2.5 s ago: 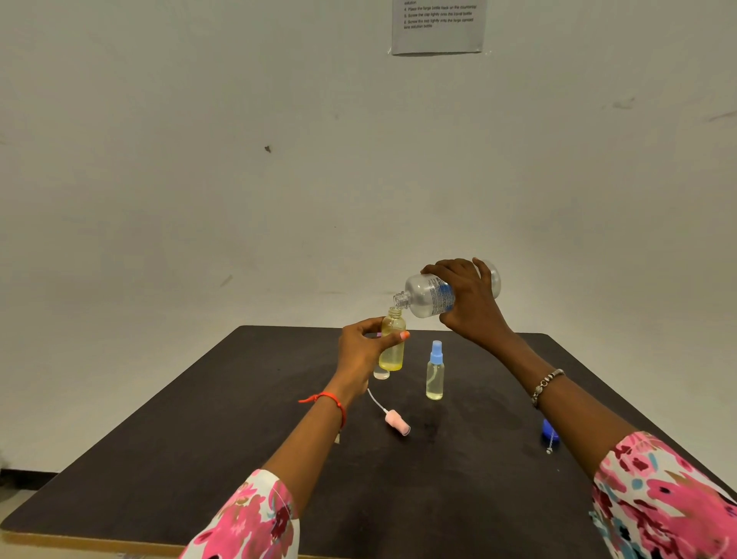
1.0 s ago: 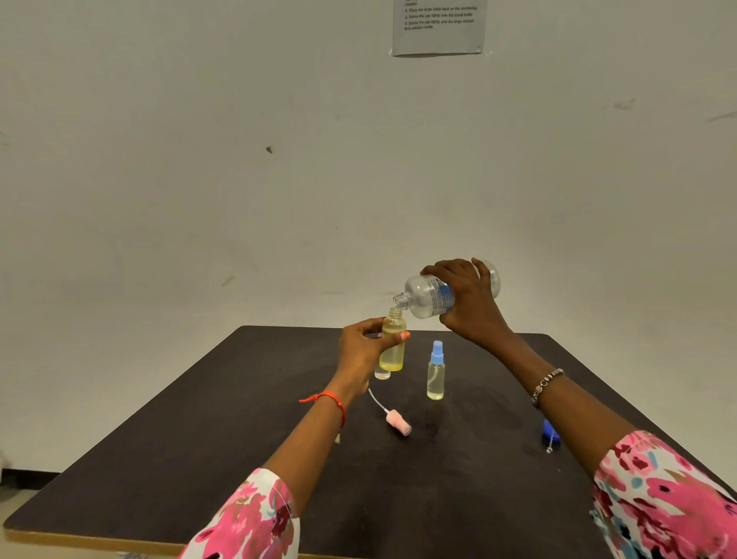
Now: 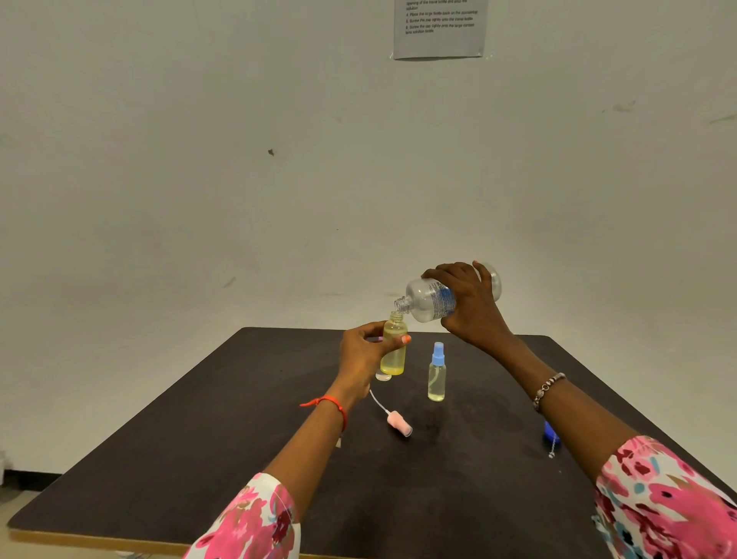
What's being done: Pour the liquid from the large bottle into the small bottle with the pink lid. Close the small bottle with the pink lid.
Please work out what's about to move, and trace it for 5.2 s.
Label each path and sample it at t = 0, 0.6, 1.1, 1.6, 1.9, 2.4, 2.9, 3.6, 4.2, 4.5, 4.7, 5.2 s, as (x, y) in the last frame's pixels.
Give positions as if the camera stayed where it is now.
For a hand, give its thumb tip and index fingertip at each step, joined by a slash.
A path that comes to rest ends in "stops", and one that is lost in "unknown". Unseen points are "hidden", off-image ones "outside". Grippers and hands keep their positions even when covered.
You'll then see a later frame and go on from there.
large clear plastic bottle: (448, 295) (449, 295) (448, 295) (449, 297) (448, 299) (459, 303) (491, 369) stops
small yellowish bottle: (394, 345) (394, 344) (395, 345) (395, 346) (396, 347) (399, 353) (398, 360) (391, 359) (383, 356) (384, 355) (389, 353) (393, 350)
pink spray lid with tube: (398, 424) (398, 424) (398, 424) (398, 424) (398, 424) (398, 424) (398, 424) (398, 424) (396, 411) (440, 311) (447, 268) (418, 276)
left hand: (407, 336)/(395, 324) (409, 337)/(398, 325) (410, 337)/(398, 324) (409, 338)/(397, 325) (411, 339)/(399, 326) (413, 346)/(401, 332) (413, 354)/(402, 340) (404, 352)/(393, 338) (398, 350)/(384, 337) (398, 348)/(385, 335) (403, 345)/(388, 333) (405, 341)/(389, 328)
right hand: (440, 313)/(428, 279) (441, 312)/(428, 279) (440, 313)/(427, 279) (441, 315)/(429, 281) (439, 319)/(429, 282) (446, 326)/(463, 285) (474, 370)/(504, 348) (448, 356)/(461, 343) (392, 408)/(392, 394) (427, 312)/(426, 319) (434, 264)/(436, 280) (400, 281)/(412, 291)

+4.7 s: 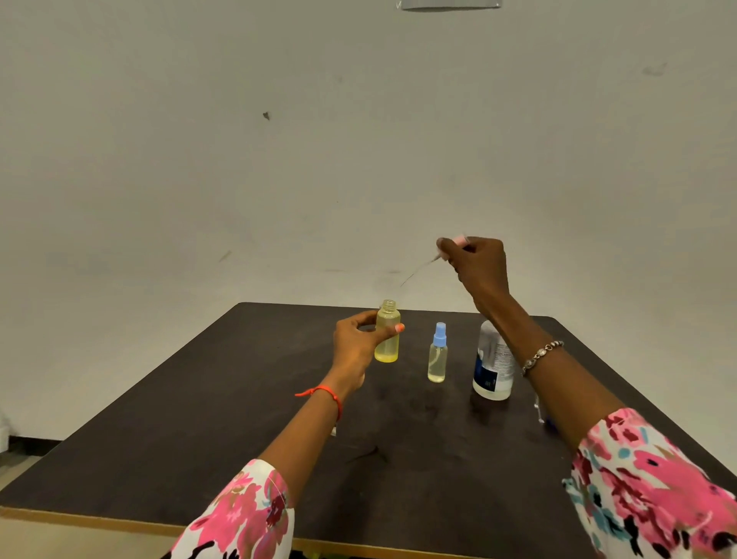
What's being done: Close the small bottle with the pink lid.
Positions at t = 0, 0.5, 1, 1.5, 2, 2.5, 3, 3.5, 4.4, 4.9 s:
pink spray lid with tube: (455, 244) (422, 253) (399, 287) (397, 288) (405, 291) (406, 289) (402, 290) (400, 290) (403, 295) (383, 306)
right hand: (439, 240)/(441, 258) (403, 258)/(415, 269) (383, 293)/(404, 302) (396, 292)/(395, 293) (384, 288)/(413, 301) (390, 292)/(411, 299) (395, 297)/(396, 293) (391, 302)/(391, 297) (385, 303)/(411, 313) (368, 316)/(380, 319)

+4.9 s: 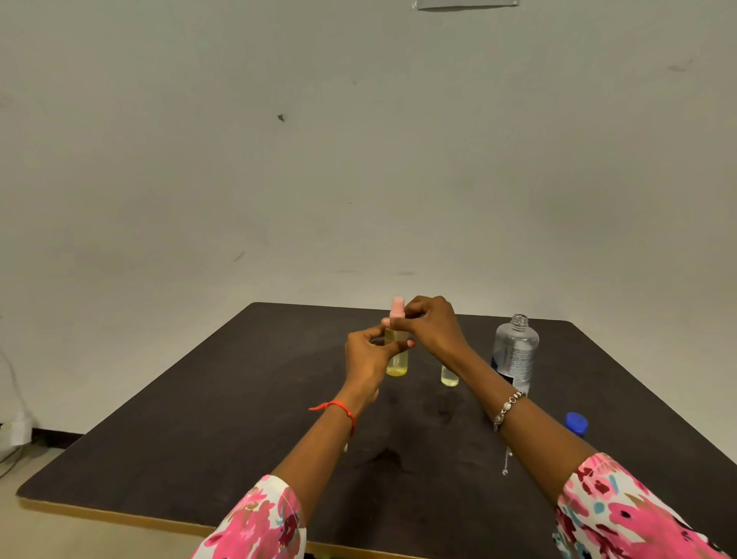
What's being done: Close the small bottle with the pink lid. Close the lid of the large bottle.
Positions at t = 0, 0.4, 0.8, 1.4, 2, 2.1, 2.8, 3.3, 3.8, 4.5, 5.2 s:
small yellowish bottle: (397, 348) (389, 351) (352, 352) (330, 366) stops
pink spray lid with tube: (397, 309) (391, 316) (356, 320) (330, 334) stops
blue screw cap: (576, 423) (576, 423) (576, 423) (576, 423) (576, 423) (576, 423) (571, 352) (525, 302) (523, 313) stops
left hand: (412, 341)/(402, 329) (413, 386)/(370, 357) (406, 430)/(368, 389) (402, 433)/(371, 387) (451, 410)/(427, 383) (481, 406)/(461, 379) (530, 387)/(502, 360) (548, 350)/(499, 318) (536, 347)/(508, 325) stops
right hand: (383, 319)/(394, 322) (377, 324)/(390, 330) (343, 332)/(355, 340) (320, 345)/(331, 346) (431, 366)/(437, 372) (492, 388)/(505, 389) (559, 354)/(556, 343) (525, 301)/(523, 295) (516, 318)/(519, 306) (520, 320)/(521, 306) (511, 314)/(524, 312)

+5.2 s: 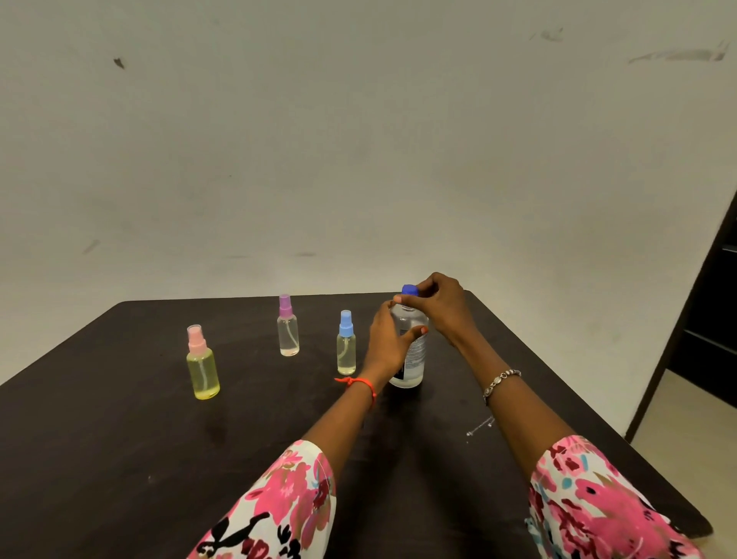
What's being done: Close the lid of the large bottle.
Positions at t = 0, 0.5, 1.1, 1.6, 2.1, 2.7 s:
left hand: (425, 325)/(400, 302) (425, 327)/(400, 303) (424, 328)/(402, 302) (424, 329)/(401, 305) (423, 330)/(398, 305) (424, 342)/(379, 302)
right hand: (398, 293)/(412, 289) (399, 293)/(412, 292) (398, 299)/(410, 287) (403, 305)/(412, 292) (411, 300)/(406, 284) (396, 309)/(412, 269)

